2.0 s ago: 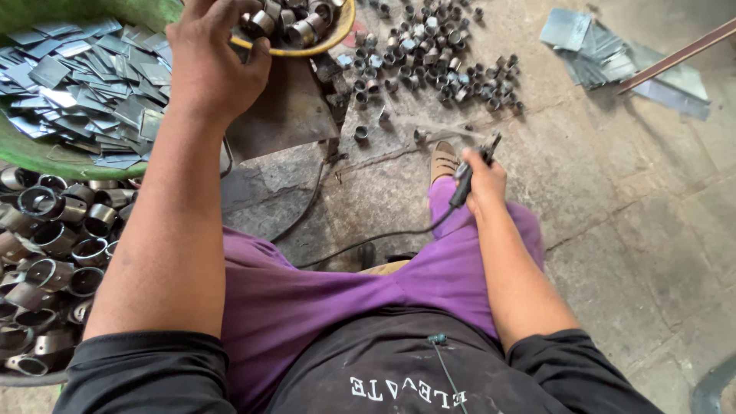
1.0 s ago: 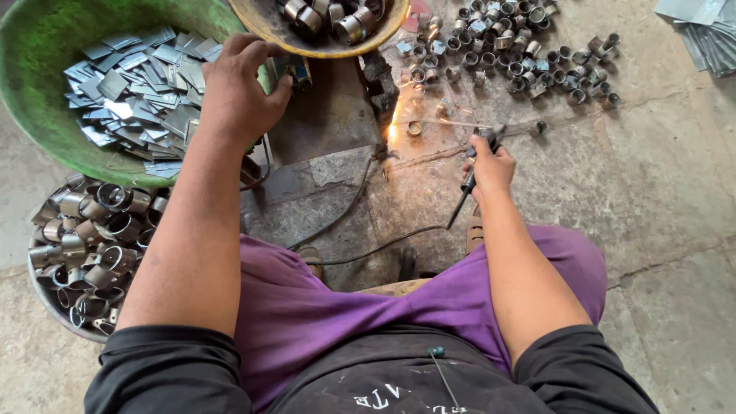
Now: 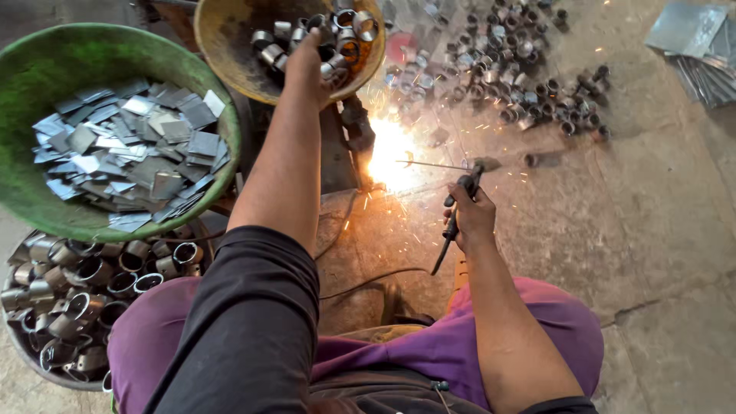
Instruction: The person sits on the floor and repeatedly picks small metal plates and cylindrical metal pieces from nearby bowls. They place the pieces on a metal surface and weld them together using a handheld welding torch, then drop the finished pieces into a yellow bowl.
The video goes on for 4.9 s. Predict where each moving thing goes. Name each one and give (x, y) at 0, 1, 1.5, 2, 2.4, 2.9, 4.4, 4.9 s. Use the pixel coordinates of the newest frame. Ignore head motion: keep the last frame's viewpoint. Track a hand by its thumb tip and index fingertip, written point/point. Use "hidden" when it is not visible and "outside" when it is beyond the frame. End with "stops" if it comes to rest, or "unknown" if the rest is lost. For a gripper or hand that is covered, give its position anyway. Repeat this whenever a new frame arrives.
black welding electrode holder with rod: (466, 193) (468, 186) (481, 189) (477, 186) (473, 186) (482, 192) (482, 201) (475, 199)
short steel cylinder: hidden (286, 132) (335, 186) (322, 179) (325, 178) (325, 180) (319, 184) (319, 184)
left hand: (315, 32)/(310, 46) (283, 126)/(280, 110) (334, 178)/(332, 169) (322, 171)/(326, 167) (326, 170)/(322, 163) (337, 193)/(334, 158) (182, 164)/(184, 141) (187, 179)/(193, 141)
right hand: (451, 184)/(456, 191) (447, 181)/(459, 183) (460, 179)/(480, 175) (457, 178)/(476, 173) (451, 179)/(473, 173) (464, 184)/(485, 173) (464, 195)/(484, 183) (458, 196)/(477, 185)

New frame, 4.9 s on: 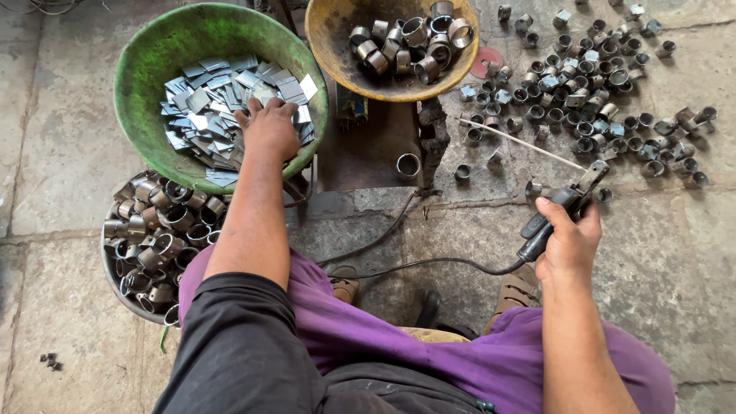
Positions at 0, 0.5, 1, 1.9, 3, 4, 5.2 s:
black welding electrode holder with rod: (561, 207) (562, 206) (554, 206) (550, 217) (540, 222) stops
small square metal plate: hidden hidden hidden (377, 141) (403, 150) (396, 142) (388, 118)
left hand: (285, 139)/(296, 106) (264, 140)/(289, 108) (284, 138)/(292, 112) (371, 153)/(366, 130) (400, 160)/(397, 133) (392, 154)/(387, 126) (387, 133)/(377, 116)
right hand: (543, 201)/(566, 193) (544, 202)/(565, 194) (535, 200)/(557, 193) (527, 210)/(554, 196) (501, 222)/(537, 209) stops

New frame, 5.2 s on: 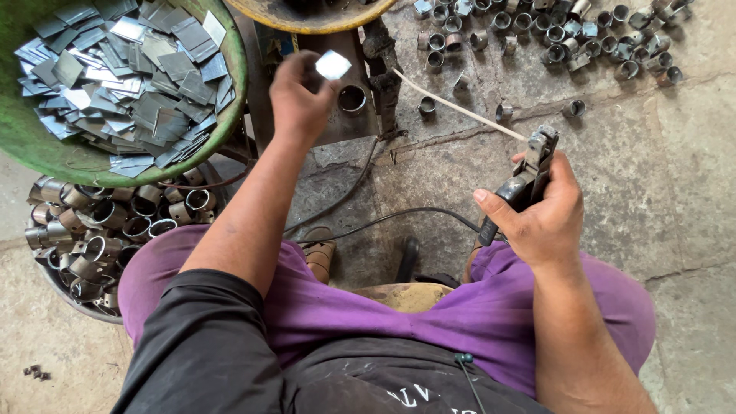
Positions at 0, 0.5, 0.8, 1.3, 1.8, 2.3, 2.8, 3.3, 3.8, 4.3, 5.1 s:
black welding electrode holder with rod: (522, 186) (520, 186) (521, 186) (519, 188) (519, 188) (508, 189) (507, 188) (498, 204) (480, 215) (475, 215) (499, 174)
short steel cylinder: (352, 100) (352, 100) (335, 102) stops
small square metal plate: (332, 66) (353, 96) (343, 94) stops
left hand: (335, 85)/(319, 65) (353, 113)/(340, 79) (340, 113)/(333, 73) (334, 113)/(334, 84) (337, 112)/(337, 99) (342, 111)/(341, 100) (345, 110)/(342, 99) (342, 111)/(339, 100) (342, 111)/(338, 101) (344, 118)/(338, 103) (336, 112)/(341, 102)
right hand: (478, 193)/(519, 164) (476, 194)/(517, 166) (476, 193)/(518, 166) (475, 196)/(516, 166) (475, 197)/(515, 168) (465, 197)/(505, 169) (464, 199)/(503, 168) (456, 212)/(499, 180) (439, 224)/(481, 193) (435, 224)/(473, 194) (501, 141)/(503, 149)

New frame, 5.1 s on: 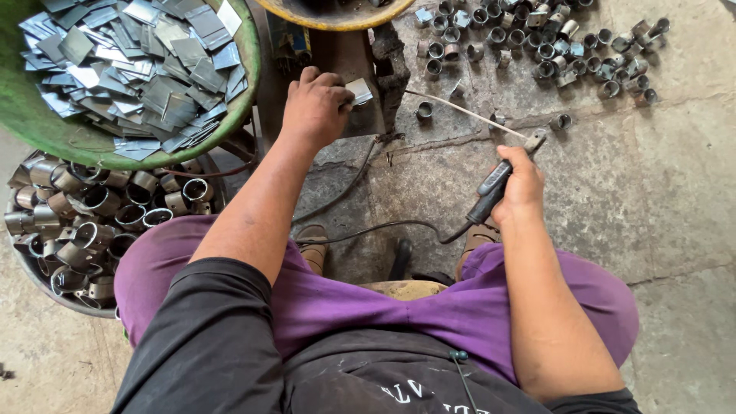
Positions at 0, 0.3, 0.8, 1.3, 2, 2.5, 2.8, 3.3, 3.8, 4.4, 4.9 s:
black welding electrode holder with rod: (500, 179) (499, 182) (497, 177) (511, 162) (465, 224) (460, 221) (461, 220) (462, 219) (528, 197) (453, 201) (448, 198)
left hand: (345, 108)/(350, 99) (347, 108)/(349, 101) (348, 106)/(349, 97) (343, 116)/(349, 97) (340, 108)/(349, 100) (341, 110)/(350, 100) (341, 110)/(349, 98) (342, 121)/(334, 90) (339, 96)/(348, 77) (311, 52)/(311, 22) (316, 48)/(313, 17)
right hand: (505, 148)/(505, 156) (503, 149)/(502, 159) (498, 149)/(502, 154) (485, 154)/(508, 155) (437, 232)/(465, 207) (431, 230)/(460, 204) (431, 231)/(461, 202) (433, 231)/(460, 207) (484, 195)/(520, 188) (418, 210)/(449, 188) (417, 211)/(444, 194)

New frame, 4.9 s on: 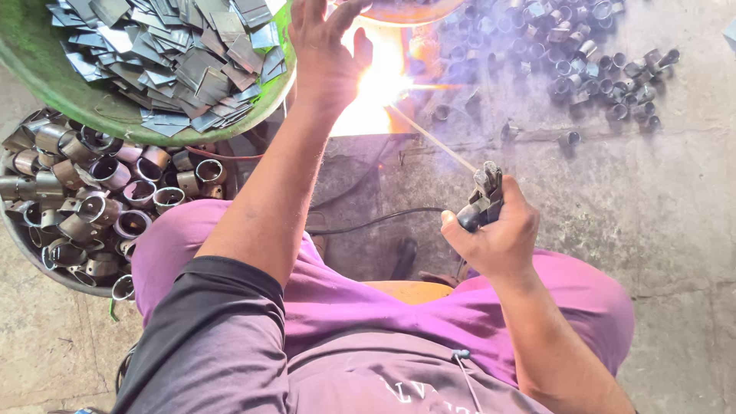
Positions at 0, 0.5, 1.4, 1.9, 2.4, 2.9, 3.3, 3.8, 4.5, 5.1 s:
black welding electrode holder with rod: (482, 202) (481, 204) (597, 197) (614, 205) (613, 205) (615, 209) (606, 206) (589, 205) (563, 191) (549, 188)
short steel cylinder: (391, 94) (391, 94) (391, 94) (395, 95) (411, 119) hidden hidden hidden hidden hidden
small square metal plate: (392, 89) (392, 89) (392, 89) (394, 93) (412, 117) hidden hidden hidden hidden hidden
short steel cylinder: hidden hidden hidden hidden hidden hidden outside (386, 115) (396, 117) (396, 117)
left hand: (361, 35)/(365, 3) (361, 36)/(365, 3) (380, 102)/(418, 52) (376, 100)/(410, 54) (404, 142)/(424, 98) outside outside (385, 113)/(383, 97) (230, 61)/(222, 28) (214, 76)/(242, 69)
right hand: (448, 212)/(478, 198) (447, 213)/(477, 193) (649, 176)/(609, 177) (663, 187)/(623, 188) (662, 189)/(622, 188) (656, 196)/(625, 197) (646, 191)/(618, 190) (621, 184)/(602, 184) (573, 172)/(565, 169) (551, 171)/(546, 170)

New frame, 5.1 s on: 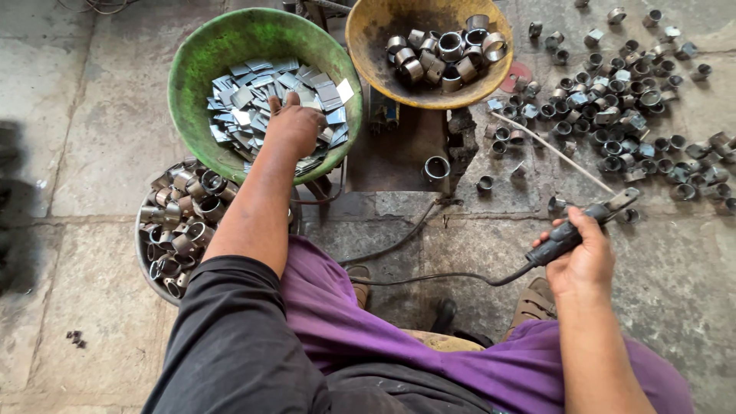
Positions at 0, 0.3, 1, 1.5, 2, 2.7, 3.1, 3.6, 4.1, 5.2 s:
black welding electrode holder with rod: (577, 229) (576, 230) (578, 228) (582, 237) (561, 243) (547, 248) (546, 247) (549, 246) (555, 241) (518, 242)
small square metal plate: hidden (305, 98) (435, 160) (437, 165) (437, 163) (437, 160) (437, 160) (435, 160) (433, 159) hidden
left hand: (302, 135)/(322, 132) (306, 137)/(325, 119) (429, 177)/(433, 147) (428, 180)/(432, 148) (430, 179)/(429, 146) (430, 175)/(428, 167) (430, 173)/(428, 167) (431, 175)/(423, 161) (423, 161)/(420, 134) (414, 126)/(412, 109)
right hand: (576, 212)/(574, 213) (576, 214)/(578, 213) (554, 224)/(578, 212) (560, 234)/(585, 216) (520, 251)/(560, 235) (509, 258)/(546, 233) (509, 258)/(545, 228) (512, 256)/(541, 239) (516, 248)/(551, 231) (486, 252)/(513, 234)

